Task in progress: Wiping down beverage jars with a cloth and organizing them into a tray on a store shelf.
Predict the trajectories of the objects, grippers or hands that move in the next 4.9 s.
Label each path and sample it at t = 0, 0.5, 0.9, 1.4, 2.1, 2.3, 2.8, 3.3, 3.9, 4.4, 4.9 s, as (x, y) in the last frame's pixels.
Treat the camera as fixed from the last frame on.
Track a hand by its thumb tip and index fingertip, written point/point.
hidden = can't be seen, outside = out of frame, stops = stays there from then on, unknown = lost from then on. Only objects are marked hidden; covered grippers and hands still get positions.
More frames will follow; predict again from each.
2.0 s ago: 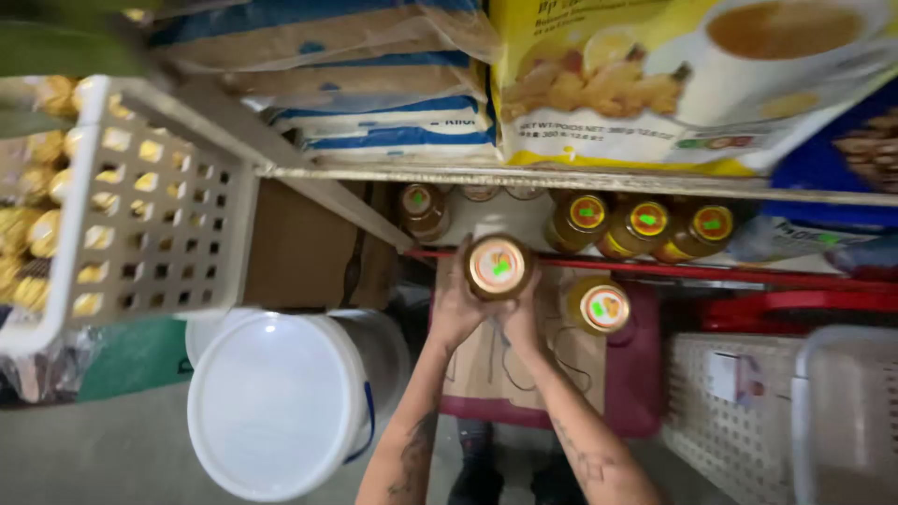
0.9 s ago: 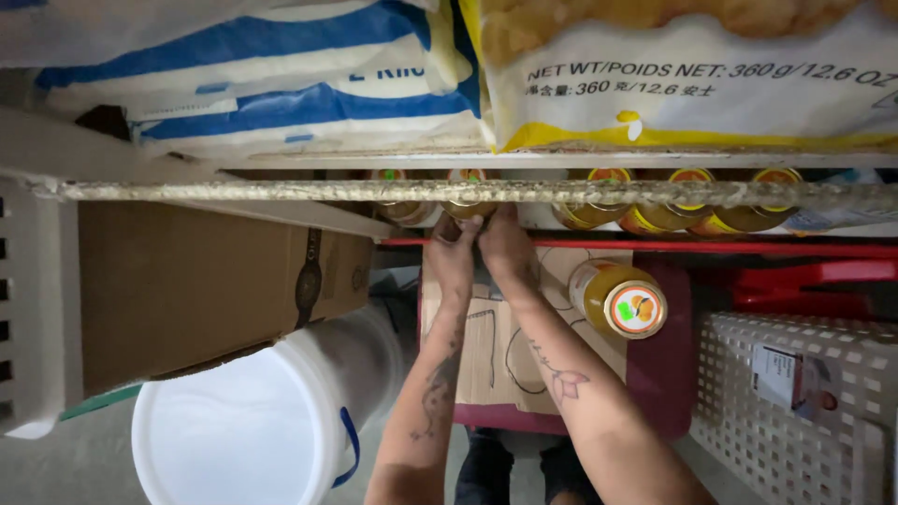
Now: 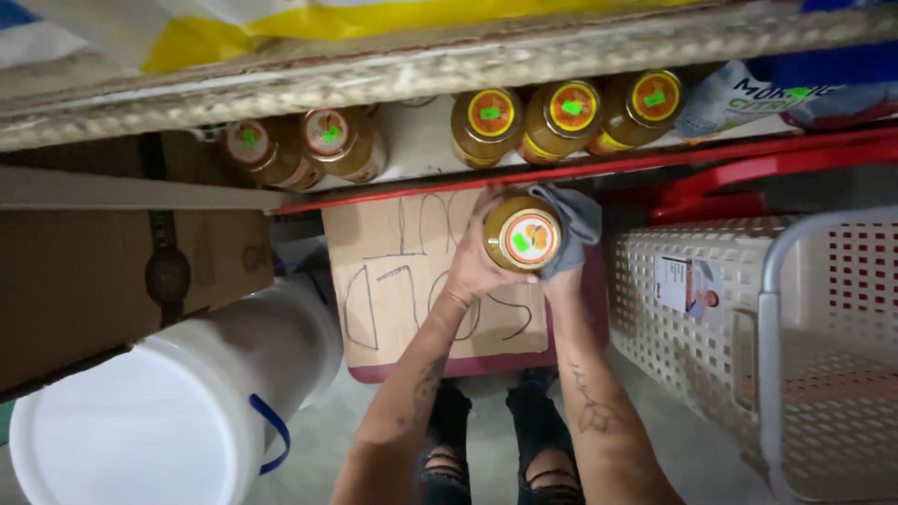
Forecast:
citron tea jar with white lid: (521, 234) (547, 294) (633, 395) outside hidden outside hidden hidden hidden hidden hidden
gray cloth: (571, 227) (574, 276) (659, 307) (823, 452) outside (834, 361) outside outside outside hidden outside
left hand: (538, 281)/(501, 196) (548, 307)/(523, 246) (627, 373)/(577, 301) outside/(683, 379) unknown
right hand: (559, 221)/(548, 201) (585, 221)/(548, 226) (687, 266)/(660, 229) (878, 334)/(725, 273) outside outside/(778, 150) unknown

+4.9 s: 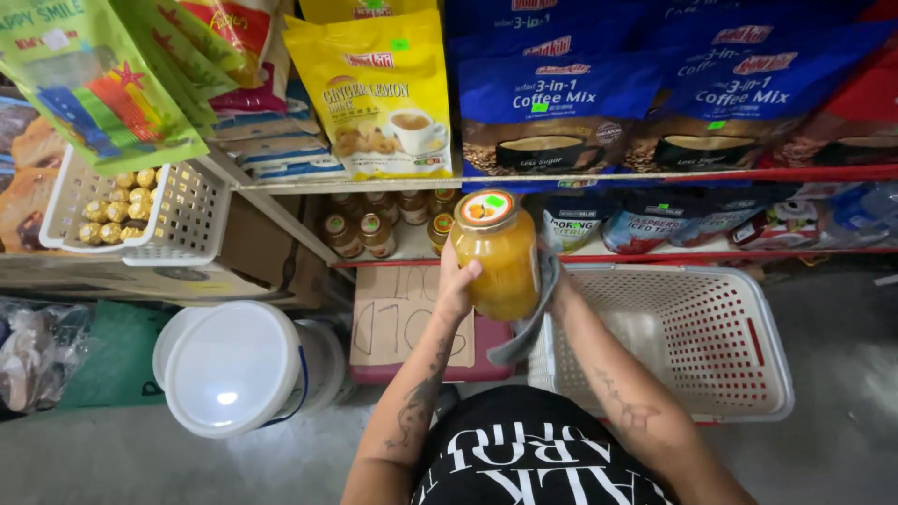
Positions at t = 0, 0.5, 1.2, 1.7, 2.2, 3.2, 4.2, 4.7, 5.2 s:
citron tea jar with white lid: (497, 255) (489, 225) (491, 246) (490, 223) (469, 221) (494, 238) (468, 232) (483, 255) (478, 257)
gray cloth: (533, 311) (534, 270) (529, 299) (537, 249) (500, 226) (535, 300) (502, 271) (542, 270) (520, 276)
left hand: (477, 263)/(476, 219) (491, 238)/(477, 210) (470, 252)/(475, 222) (478, 227)/(479, 201) (463, 236)/(472, 225) (477, 250)/(470, 204) (439, 240)/(465, 221) (447, 253)/(459, 226) (466, 256)/(463, 225)
right hand: (523, 239)/(503, 233) (550, 224)/(547, 216) (530, 212)/(503, 206) (567, 229)/(547, 240) (504, 220)/(508, 175) (544, 221)/(521, 210) (509, 225)/(505, 202) (514, 211)/(496, 218) (504, 209)/(501, 208)

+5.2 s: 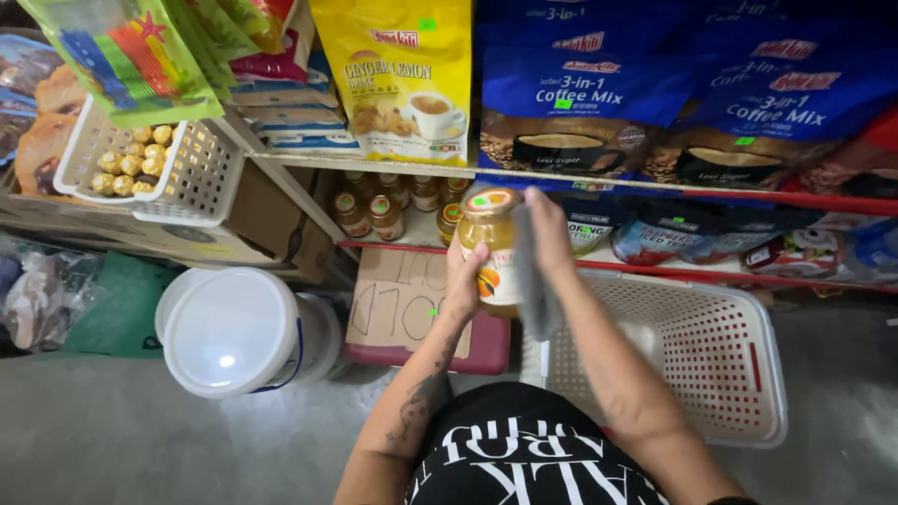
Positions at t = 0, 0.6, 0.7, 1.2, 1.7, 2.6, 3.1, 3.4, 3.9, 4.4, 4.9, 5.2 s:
citron tea jar with white lid: (492, 250) (484, 236) (479, 233) (458, 237) (429, 294) (417, 235) (421, 231) (422, 226) (421, 220) (413, 217) stops
gray cloth: (532, 274) (521, 297) (517, 301) (485, 260) (475, 360) (427, 281) (426, 278) (425, 275) (426, 282) (480, 265) (470, 271) (450, 288)
tea jar with orange-yellow lid: (449, 222) (449, 222) (449, 222) (449, 222) (449, 222) (449, 222) (449, 222) (449, 222) (449, 222) (452, 227) (449, 236) (421, 248)
tea jar with orange-yellow lid: hidden hidden hidden hidden (467, 221) (467, 221) (467, 221) (467, 221) (467, 221) (482, 228) (478, 240) (455, 255)
left hand: (481, 247)/(481, 217) (464, 250)/(466, 213) (464, 248)/(462, 211) (462, 245)/(456, 220) (447, 297)/(419, 281) (428, 259)/(405, 220) (427, 251)/(408, 219) (429, 248)/(406, 222) (418, 237)/(421, 236) (462, 239)/(452, 221) (460, 250)/(445, 223) (437, 265)/(413, 235)
right hand: (525, 205)/(521, 204) (524, 216)/(502, 212) (531, 234)/(511, 226) (500, 223)/(498, 196) (451, 331)/(464, 292) (432, 258)/(446, 234) (430, 251)/(451, 229) (429, 250)/(448, 227) (431, 256)/(438, 236) (475, 241)/(501, 229) (476, 254)/(502, 238) (457, 274)/(478, 249)

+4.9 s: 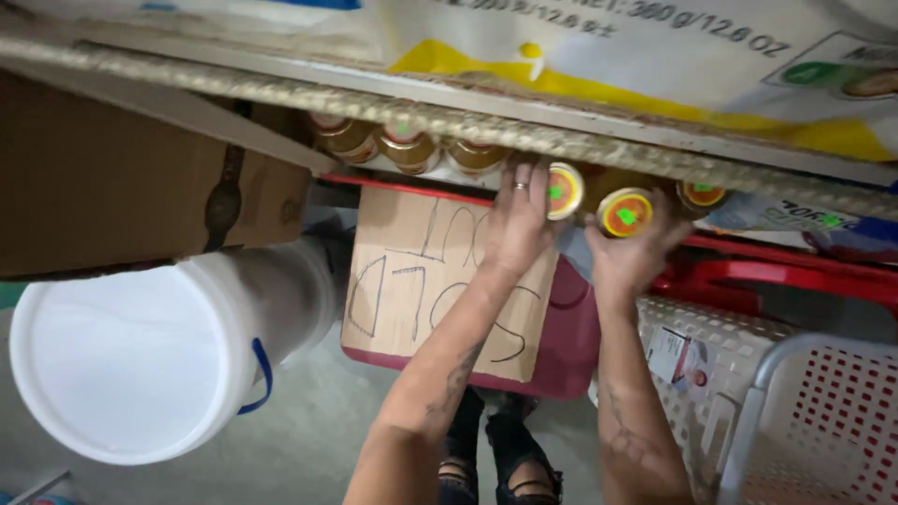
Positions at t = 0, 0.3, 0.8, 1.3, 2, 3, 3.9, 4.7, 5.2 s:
gray cloth: (577, 252) (546, 301) (447, 307) (607, 250) (611, 286) (543, 368) (703, 450) (698, 458) (695, 462)
tea jar with orange-yellow lid: (553, 189) (502, 238) (392, 258) (395, 237) stops
tea jar with orange-yellow lid: (623, 208) (585, 254) (455, 259) (467, 241) stops
tea jar with orange-yellow lid: (697, 194) (697, 194) (697, 194) (670, 175) (642, 235) (529, 258) stops
tea jar with orange-yellow lid: (536, 109) (536, 109) (536, 109) (536, 109) (536, 109) (536, 109) (536, 109) (557, 110) (569, 111)
tea jar with orange-yellow lid: (595, 121) (595, 121) (595, 121) (595, 121) (595, 121) (595, 121) (595, 121) (598, 129) (637, 147)
left hand: (566, 215)/(544, 157) (531, 265)/(486, 200) (425, 276)/(370, 232) (611, 219)/(597, 178) (625, 294)/(597, 233) (548, 381)/(549, 381) (684, 407)/(647, 322) (597, 82)/(590, 37) (586, 143)/(553, 69)
right hand: (591, 219)/(660, 192) (559, 270)/(623, 230) (445, 283)/(472, 230) (627, 188)/(714, 169) (616, 262)/(694, 224) (613, 448)/(625, 409) (732, 431)/(793, 405) (594, 94)/(620, 74) (600, 159)/(680, 133)

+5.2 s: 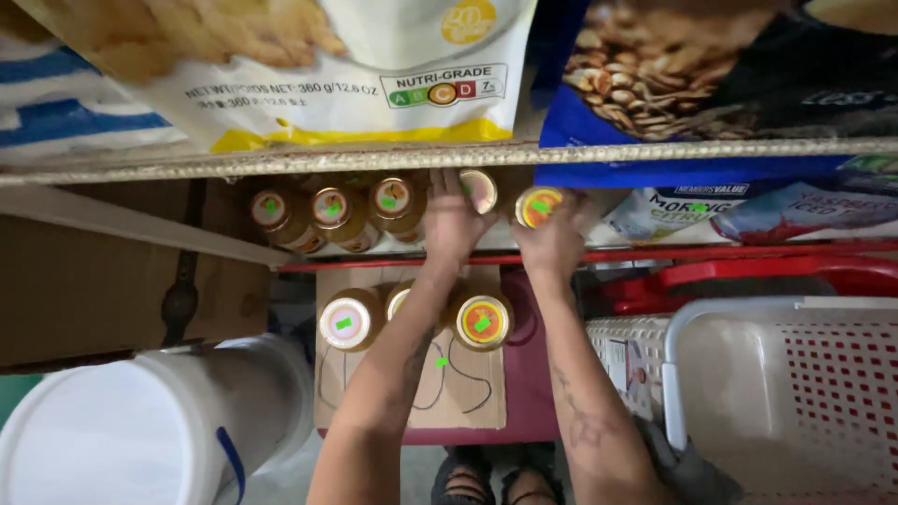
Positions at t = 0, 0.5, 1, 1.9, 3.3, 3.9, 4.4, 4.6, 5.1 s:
tea jar with orange-yellow lid: (474, 194) (429, 389) (345, 435) (351, 391) stops
tea jar with orange-yellow lid: (540, 209) (569, 371) (428, 419) (407, 380) stops
tea jar with orange-yellow lid: (551, 192) (551, 192) (551, 192) (551, 192) (560, 286) (471, 415) (462, 403) (461, 392) (481, 381)
left hand: (496, 215)/(449, 166) (445, 430)/(376, 367) (366, 450)/(312, 428) (419, 366)/(380, 324) (488, 324)/(534, 287) (427, 446)/(464, 417) (420, 429)/(446, 399) (423, 420)/(447, 392) (453, 421)/(482, 414)
right hand: (514, 225)/(570, 190) (551, 400)/(616, 350) (424, 451)/(433, 394) (509, 268)/(534, 248) (537, 306)/(590, 256) (459, 437)/(484, 387) (447, 424)/(476, 373) (447, 417)/(475, 364) (494, 428)/(509, 382)

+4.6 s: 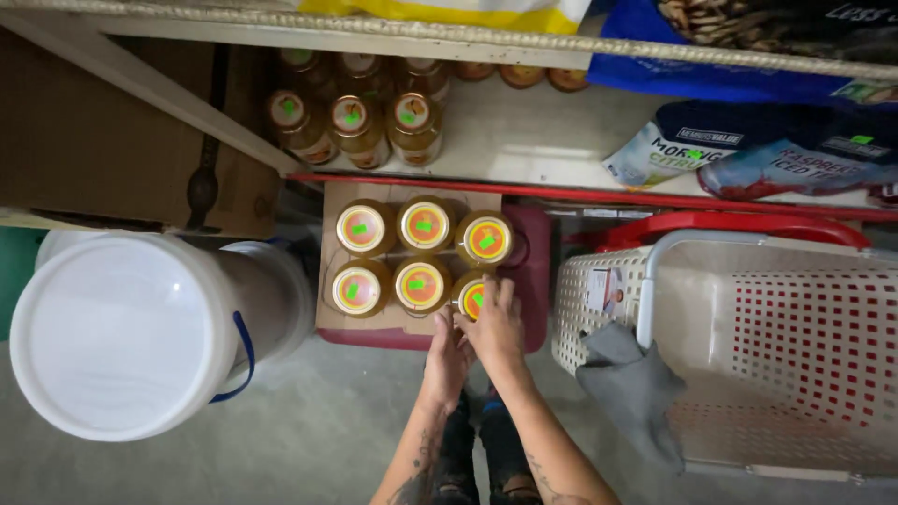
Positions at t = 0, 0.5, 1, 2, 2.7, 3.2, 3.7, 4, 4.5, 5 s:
gray cloth: (631, 389) (631, 389) (626, 361) (538, 282) (554, 133) (550, 140) (494, 124) (531, 144) (516, 310) (476, 298)
tea jar with orange-yellow lid: (474, 296) (495, 286) (495, 286) (495, 286) (495, 286) (495, 286) (495, 286) (495, 286) (495, 286) (471, 314)
left hand: (436, 317)/(457, 298) (459, 325)/(483, 325) (559, 355)/(557, 328) (501, 310)/(487, 277) (513, 152)/(515, 151) (519, 168)/(521, 153) (517, 157)/(514, 152) (513, 166)/(514, 160) (527, 337)/(515, 323) (448, 345)/(453, 324)
right hand: (455, 319)/(488, 275) (508, 324)/(528, 284) (660, 357)/(680, 371) (518, 286)/(552, 251) (540, 162)/(544, 147) (560, 144)/(568, 123) (501, 161)/(501, 151) (543, 166)/(544, 167) (535, 340)/(544, 307) (457, 329)/(471, 287)

